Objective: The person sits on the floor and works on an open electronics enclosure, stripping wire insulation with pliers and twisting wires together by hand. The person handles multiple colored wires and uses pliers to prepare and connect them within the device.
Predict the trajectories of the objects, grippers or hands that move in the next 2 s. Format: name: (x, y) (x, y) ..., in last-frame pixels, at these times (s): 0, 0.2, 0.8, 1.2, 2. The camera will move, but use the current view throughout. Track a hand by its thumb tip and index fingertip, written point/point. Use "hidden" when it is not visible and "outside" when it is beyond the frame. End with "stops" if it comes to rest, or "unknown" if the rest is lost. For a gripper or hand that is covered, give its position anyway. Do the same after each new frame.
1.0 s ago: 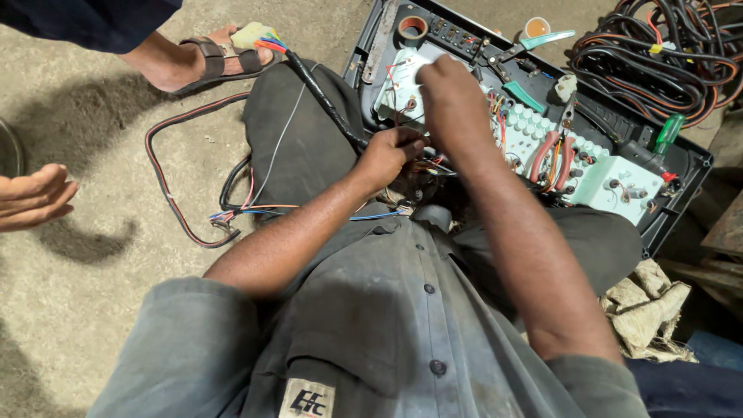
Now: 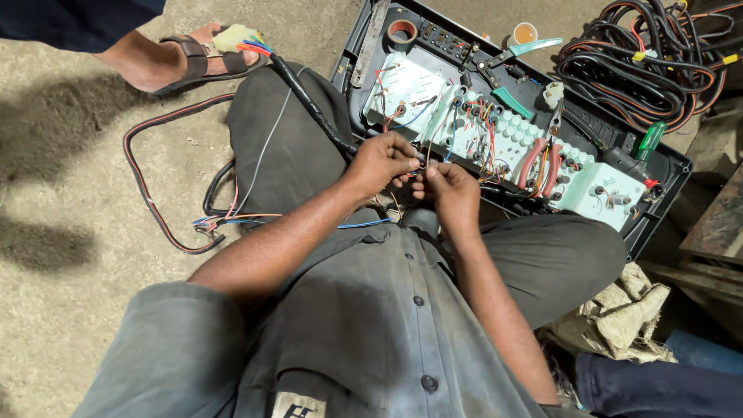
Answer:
left hand: (415, 163)/(415, 158) (419, 171)/(422, 170) (422, 174)/(431, 168) stops
right hand: (431, 168)/(425, 169) (428, 177)/(422, 173) (429, 178)/(426, 176) (428, 177)/(428, 172) (434, 184)/(437, 171)

